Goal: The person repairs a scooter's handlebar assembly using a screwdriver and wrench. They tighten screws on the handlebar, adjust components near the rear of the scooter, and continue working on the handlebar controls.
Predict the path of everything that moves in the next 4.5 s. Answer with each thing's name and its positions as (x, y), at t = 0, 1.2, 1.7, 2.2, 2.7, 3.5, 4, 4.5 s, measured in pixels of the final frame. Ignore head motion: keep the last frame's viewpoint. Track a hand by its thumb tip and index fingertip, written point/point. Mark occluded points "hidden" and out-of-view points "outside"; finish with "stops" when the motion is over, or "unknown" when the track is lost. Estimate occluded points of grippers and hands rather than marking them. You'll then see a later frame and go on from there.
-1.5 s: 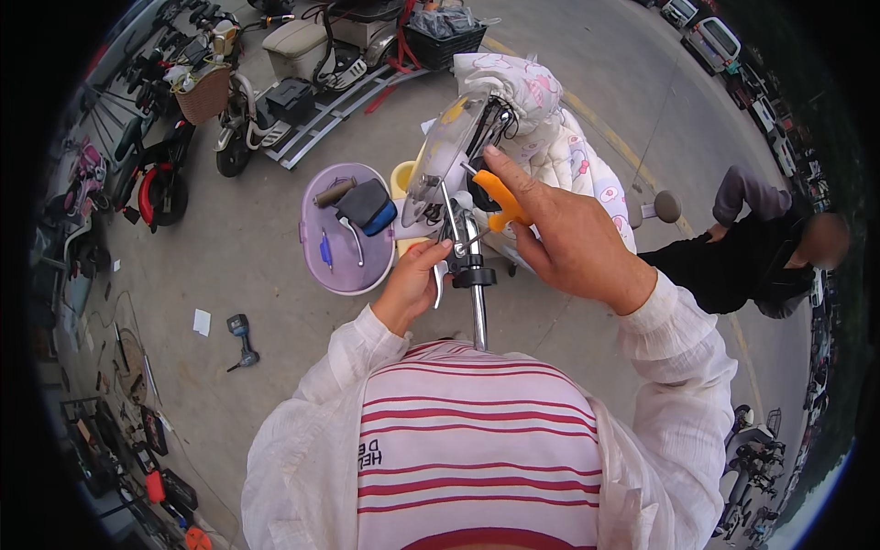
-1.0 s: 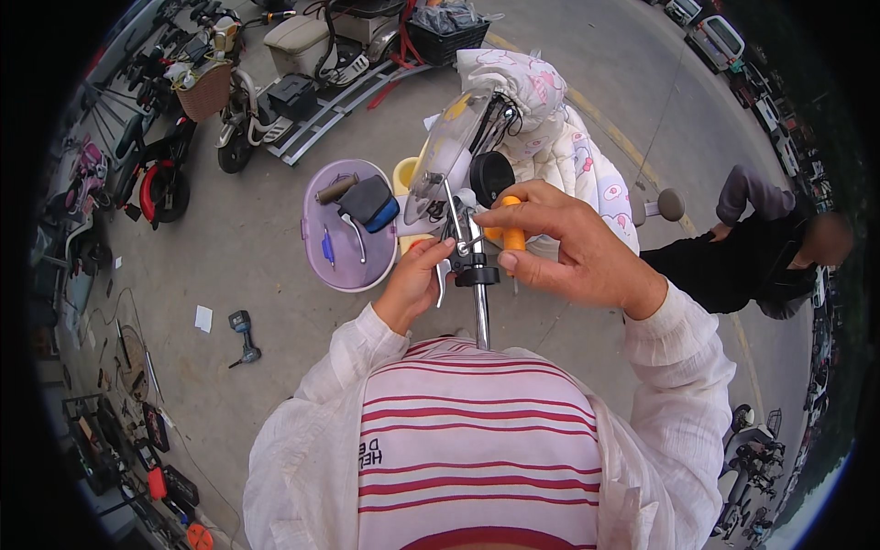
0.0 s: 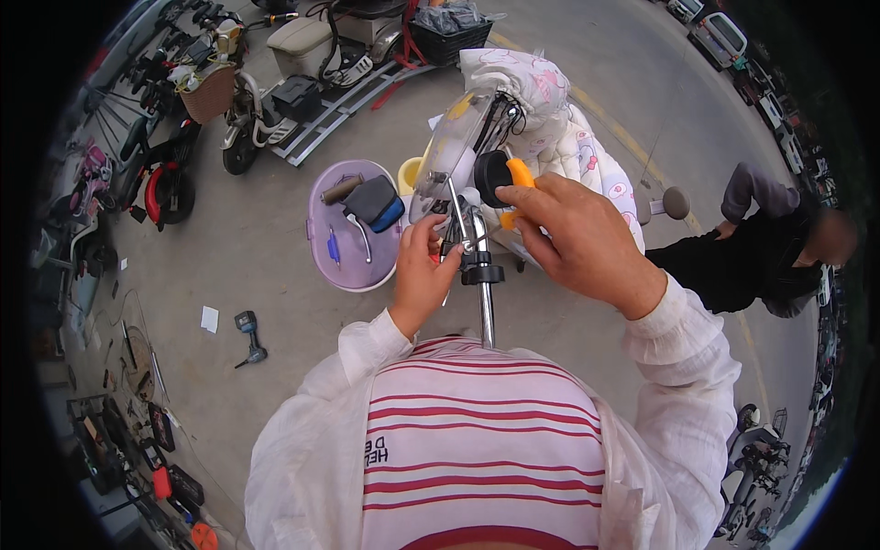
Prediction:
orange T-handle hex wrench: (514, 197) (515, 206) (500, 226) (508, 211) (519, 214) (513, 228) (522, 212) (501, 243)
left hand: (458, 250)/(448, 226) (464, 258)/(469, 242) stops
right hand: (533, 229)/(505, 195) (541, 219)/(518, 203) (526, 226)/(505, 214) (530, 250)/(514, 234) (542, 228)/(522, 208) (522, 255)/(507, 230) (547, 217)/(528, 205) (528, 236)/(500, 220)

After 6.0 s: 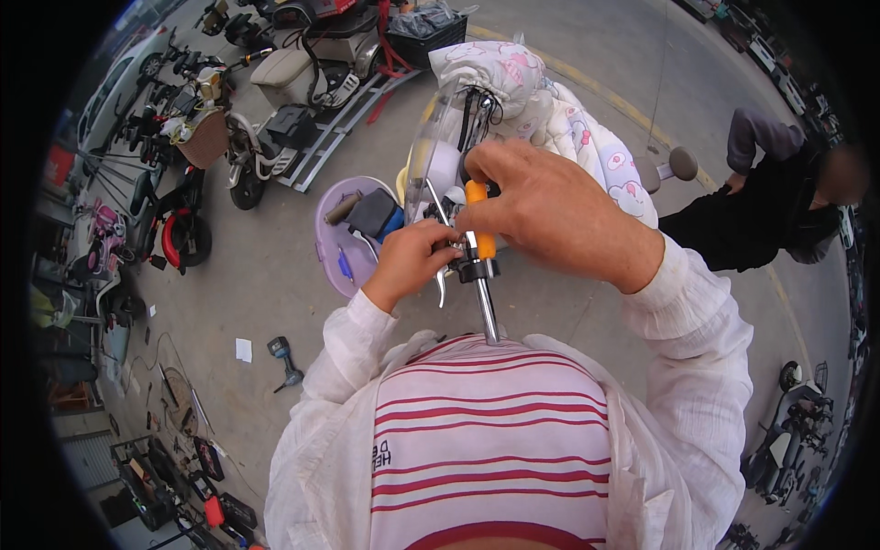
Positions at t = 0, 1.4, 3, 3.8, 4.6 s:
orange T-handle hex wrench: (480, 223) (482, 241) (390, 282) (636, 172) (579, 334)
left hand: (455, 254)/(456, 239) (457, 255)/(456, 238) (456, 261)/(461, 246) (356, 262)/(367, 263) (358, 261)/(355, 255)
right hand: (496, 227)/(474, 218) (494, 247)/(468, 241) (430, 309)/(408, 265) (631, 162)/(609, 168) (575, 327)/(564, 332)

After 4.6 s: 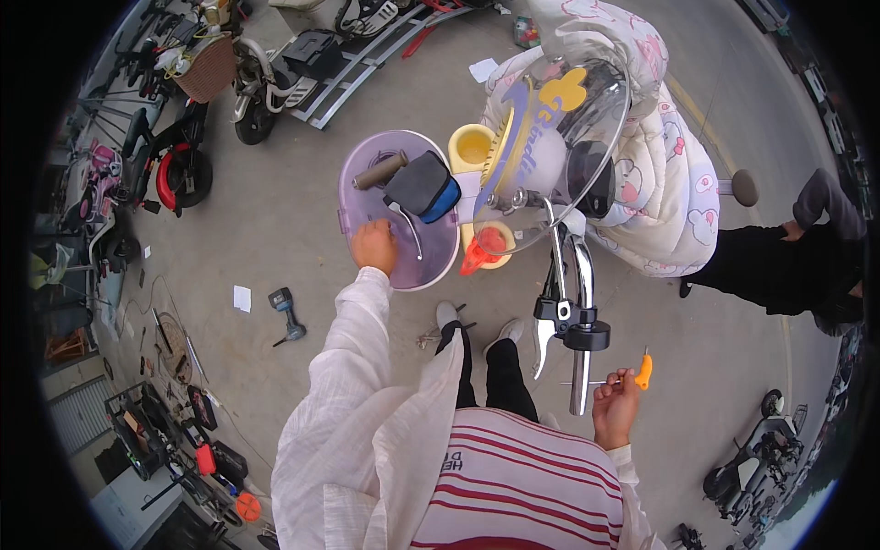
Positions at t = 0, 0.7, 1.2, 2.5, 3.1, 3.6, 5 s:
orange T-handle hex wrench: (637, 377) (658, 410) (708, 380) (665, 255) (644, 234) stops
left hand: (389, 235)/(387, 228) (394, 284)/(377, 273) (651, 370)/(649, 360) (651, 255)/(644, 254) (603, 212)/(603, 212) (617, 199)/(619, 199) (614, 195)/(616, 197)
right hand: (636, 369)/(624, 372) (649, 404)/(640, 402) (682, 381)/(676, 376) (655, 264)/(656, 264) (633, 243)/(631, 242) (627, 199)/(622, 200) (624, 197)/(621, 198)

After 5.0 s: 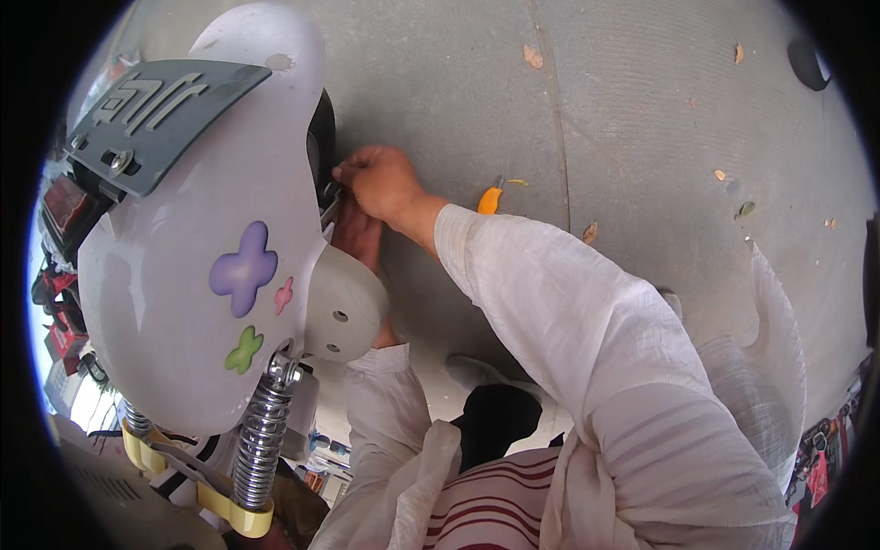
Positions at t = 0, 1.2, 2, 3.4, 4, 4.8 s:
left hand: (313, 221)/(324, 214) (316, 224)/(330, 201) (320, 220)/(340, 189) (287, 260)/(321, 200) (291, 238)/(324, 198) (345, 237)/(357, 201)
right hand: (337, 171)/(342, 177) (355, 172)/(362, 183) (362, 176)/(371, 185) (338, 162)/(341, 168) (342, 165)/(343, 167) (381, 134)/(372, 128)

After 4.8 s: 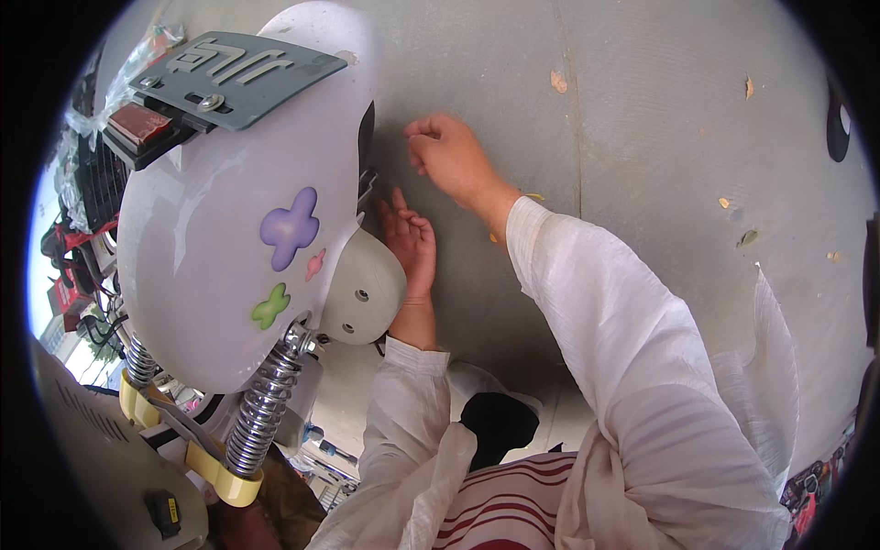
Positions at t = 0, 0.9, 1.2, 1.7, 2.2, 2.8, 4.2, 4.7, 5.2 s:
left hand: (369, 233)/(385, 200) outside outside outside outside outside outside outside outside
right hand: (417, 140)/(408, 134) outside unknown

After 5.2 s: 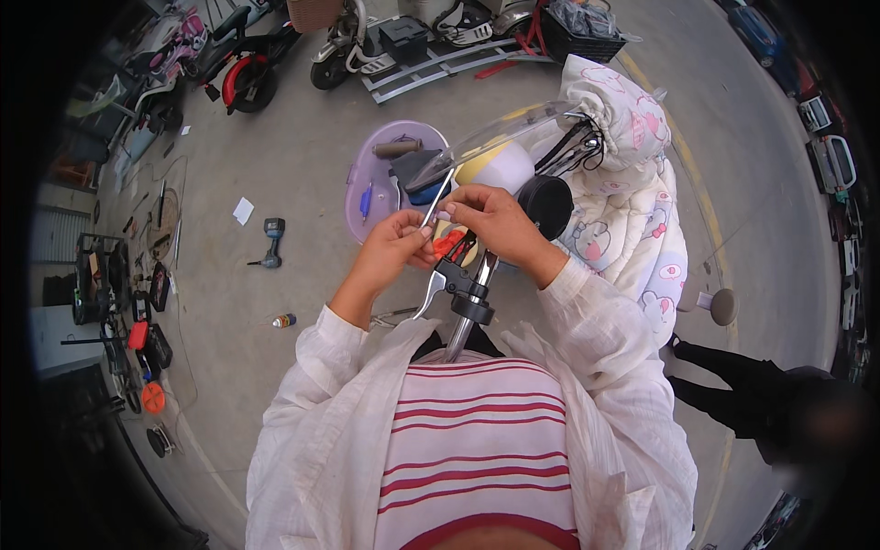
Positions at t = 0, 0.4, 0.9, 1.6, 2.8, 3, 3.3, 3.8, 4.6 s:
left hand: (428, 227)/(431, 224) (422, 216)/(425, 210) (452, 274)/(450, 281) (452, 277)/(451, 287) (452, 279)/(448, 291) (455, 281)/(446, 290) (459, 279)/(449, 290) (463, 277)/(453, 291) (437, 269)/(450, 279)
right hand: (451, 213)/(448, 213) (466, 254)/(456, 250) (463, 254)/(462, 251) (467, 243)/(467, 237) (450, 273)/(458, 263) (455, 265)/(467, 256) (458, 261)/(466, 251) (459, 255)/(465, 246) (427, 268)/(438, 261)

